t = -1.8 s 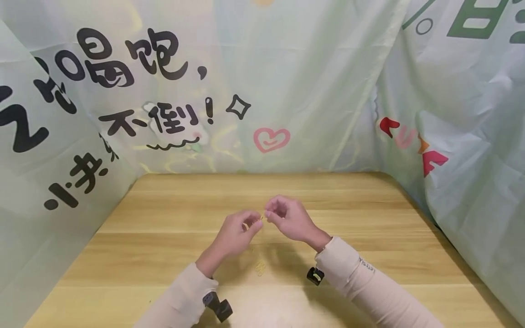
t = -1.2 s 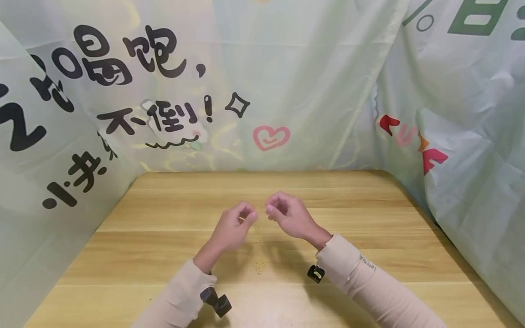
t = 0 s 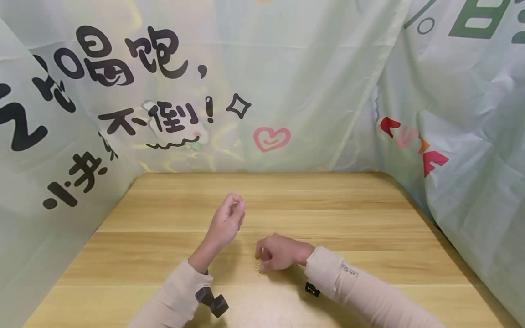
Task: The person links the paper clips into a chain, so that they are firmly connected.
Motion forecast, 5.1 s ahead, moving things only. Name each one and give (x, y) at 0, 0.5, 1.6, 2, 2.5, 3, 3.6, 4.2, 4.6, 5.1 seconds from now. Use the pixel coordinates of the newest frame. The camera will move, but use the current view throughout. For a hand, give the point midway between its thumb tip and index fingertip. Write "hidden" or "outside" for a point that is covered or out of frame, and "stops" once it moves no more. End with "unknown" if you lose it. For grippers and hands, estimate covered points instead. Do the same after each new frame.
yellow paper clip chain: (244, 210) (245, 209) (245, 209) (245, 209) (246, 209) (248, 210) (251, 211) (252, 217) stops
yellow paper clip: (259, 267) (260, 267) (265, 243) (266, 228) (269, 226) (270, 226) (270, 216) (268, 215) stops
left hand: (248, 206) (248, 208) (250, 211) (251, 211) (250, 212) (253, 213) (256, 214) (259, 219) (262, 221) (263, 221)
right hand: (263, 267) (269, 270) (276, 248) (280, 236) (276, 233) (281, 232) (270, 219) stops

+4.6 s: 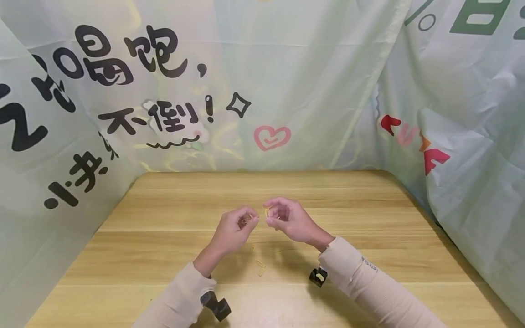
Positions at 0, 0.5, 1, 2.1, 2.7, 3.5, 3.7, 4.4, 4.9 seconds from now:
yellow paper clip chain: (254, 217) (256, 217) (256, 216) (259, 218) (262, 220) (258, 223) (253, 219) (243, 218) (243, 219)
left hand: (262, 220) (263, 220) (262, 220) (263, 222) (267, 216) (263, 214) (258, 210) (246, 205) (247, 207)
right hand: (269, 215) (267, 217) (267, 217) (275, 207) (270, 204) (265, 202) (266, 203) (263, 224) (258, 236)

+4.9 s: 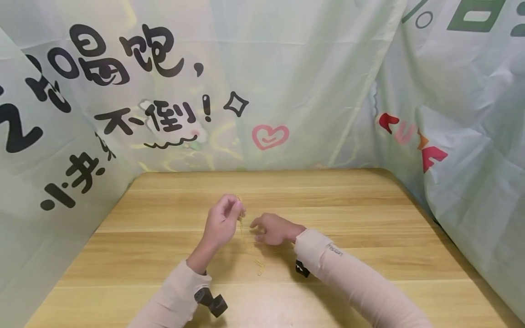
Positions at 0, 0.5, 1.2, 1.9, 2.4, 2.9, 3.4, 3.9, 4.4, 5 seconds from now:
yellow paper clip: (254, 243) (254, 243) (262, 238) (267, 237) (266, 222) (268, 218) (266, 217) (263, 213) (266, 211) (272, 204)
left hand: (245, 206) (246, 207) (247, 208) (249, 208) (248, 209) (248, 210) (248, 211) (250, 210) (253, 214) (255, 213)
right hand: (256, 235) (264, 241) (265, 236) (274, 237) (267, 229) (268, 223) (267, 222) (267, 217) (270, 209) (274, 204)

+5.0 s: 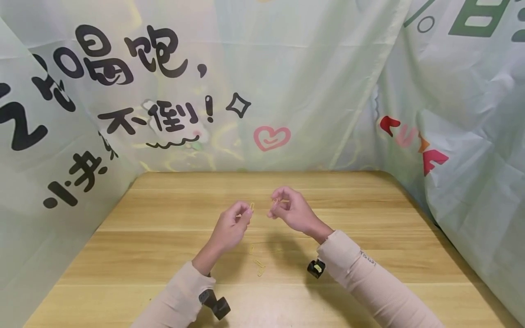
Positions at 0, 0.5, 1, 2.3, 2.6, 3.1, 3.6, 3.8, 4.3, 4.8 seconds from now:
yellow paper clip chain: (249, 214) (251, 213) (252, 214) (251, 216) (251, 216) (249, 218) (251, 217) (252, 217) (253, 217) (251, 227)
yellow paper clip: (273, 205) (268, 203) (266, 205) (263, 211) (263, 213) (264, 217) (265, 215) (265, 211) (260, 207) hidden
right hand: (275, 204) (271, 203) (272, 207) (270, 215) (270, 216) (267, 222) (273, 216) (274, 208) (267, 201) (266, 204)

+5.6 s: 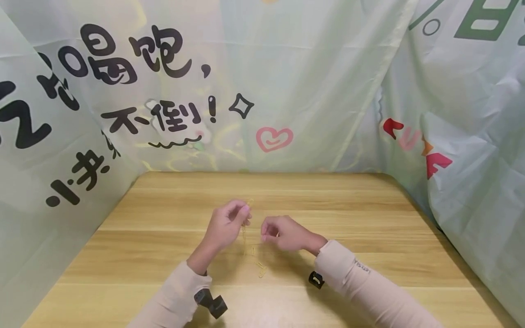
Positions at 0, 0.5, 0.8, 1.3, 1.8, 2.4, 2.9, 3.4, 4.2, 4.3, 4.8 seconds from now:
yellow paper clip: hidden (271, 260) (276, 256) (277, 255) (276, 236) (273, 226) (274, 218) (272, 215) (268, 211) (268, 209) (264, 208)
right hand: (266, 240) (275, 259) (284, 260) (292, 256) (279, 242) (275, 227) (274, 223) (273, 220) (270, 213) (270, 212) (267, 210)

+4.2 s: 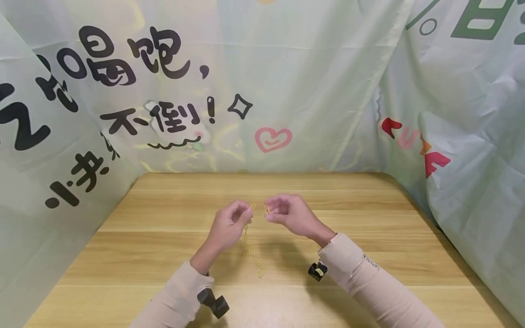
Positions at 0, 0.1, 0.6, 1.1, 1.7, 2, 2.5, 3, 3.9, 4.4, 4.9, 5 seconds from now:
yellow paper clip chain: (246, 231) (245, 230) (248, 232) (249, 233) (247, 230) (249, 231) (259, 229) (255, 226) (229, 213) (226, 207) (230, 209) (230, 209)
left hand: (256, 213) (256, 213) (259, 216) (260, 215) (259, 216) (260, 218) (264, 212) (260, 211) (233, 192) (229, 192) (233, 195) (234, 196)
right hand: (269, 213) (269, 212) (266, 210) (265, 212) (272, 211) (270, 202) (262, 200) (262, 202) (263, 256) (266, 275) (271, 276) (271, 276)

